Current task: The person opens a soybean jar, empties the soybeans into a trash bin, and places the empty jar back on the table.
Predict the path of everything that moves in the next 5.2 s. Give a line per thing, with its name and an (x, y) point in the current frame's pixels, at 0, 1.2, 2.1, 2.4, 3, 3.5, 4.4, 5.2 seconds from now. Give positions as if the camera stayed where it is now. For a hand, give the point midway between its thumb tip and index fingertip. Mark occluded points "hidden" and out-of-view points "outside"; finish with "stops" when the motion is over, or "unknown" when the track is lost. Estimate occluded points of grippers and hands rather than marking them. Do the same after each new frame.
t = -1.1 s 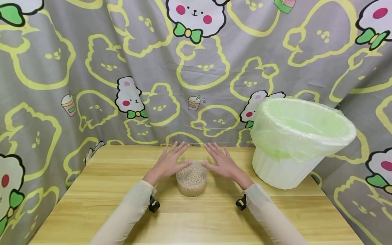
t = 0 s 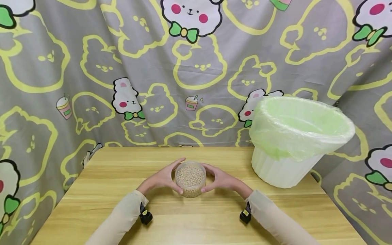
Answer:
clear plastic soybean jar: (190, 180) (194, 174) (199, 156) (201, 156) (200, 156) (197, 154) (196, 158) (197, 159)
round clear plastic lid: (190, 175) (194, 168) (199, 153) (202, 153) (201, 153) (197, 150) (197, 153) (198, 155)
left hand: (184, 175) (190, 172) (198, 156) (199, 157) (199, 157) (197, 154) (196, 158) (198, 159)
right hand: (199, 178) (201, 171) (204, 154) (203, 153) (201, 154) (199, 149) (199, 153) (199, 153)

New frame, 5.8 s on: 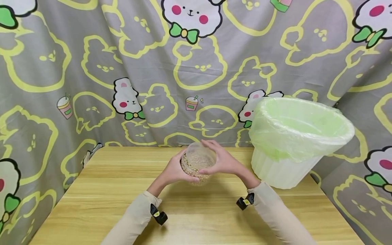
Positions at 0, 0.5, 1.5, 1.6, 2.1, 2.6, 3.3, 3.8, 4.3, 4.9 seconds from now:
clear plastic soybean jar: (195, 164) (184, 161) (179, 155) (179, 155) (180, 154) (180, 150) (188, 126) (214, 105) (243, 97) (248, 96)
round clear plastic lid: (201, 157) (218, 156) (221, 178) (221, 177) (221, 178) (224, 179) stops
left hand: (197, 163) (184, 159) (179, 154) (178, 154) (179, 153) (179, 149) (187, 123) (214, 101) (243, 93) (250, 93)
right hand: (201, 156) (217, 157) (220, 177) (220, 177) (220, 175) (243, 129) (282, 128) (279, 129) stops

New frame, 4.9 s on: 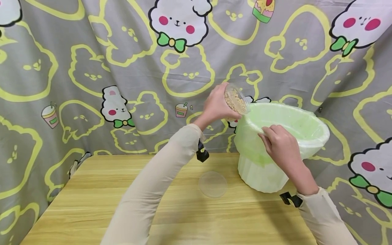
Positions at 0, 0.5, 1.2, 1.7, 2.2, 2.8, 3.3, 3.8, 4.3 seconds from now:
clear plastic soybean jar: (234, 101) (237, 102) (238, 100) (240, 99) (242, 99) (243, 99) (245, 99) (246, 98) (248, 98)
left hand: (236, 98) (240, 99) (242, 97) (245, 97) (246, 97) (247, 97) (248, 98) (250, 98) (252, 98)

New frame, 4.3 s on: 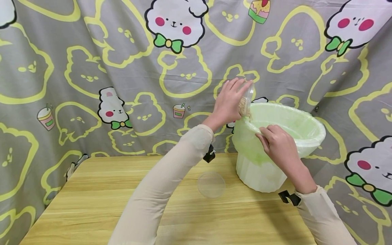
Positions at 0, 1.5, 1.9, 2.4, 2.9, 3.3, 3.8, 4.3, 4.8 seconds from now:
clear plastic soybean jar: (245, 99) (251, 99) (253, 100) (257, 101) (257, 102) (258, 100) (255, 94) (233, 96) (189, 125)
left hand: (249, 98) (251, 95) (254, 93) (258, 94) (259, 96) (259, 94) (254, 90) (231, 96) (186, 126)

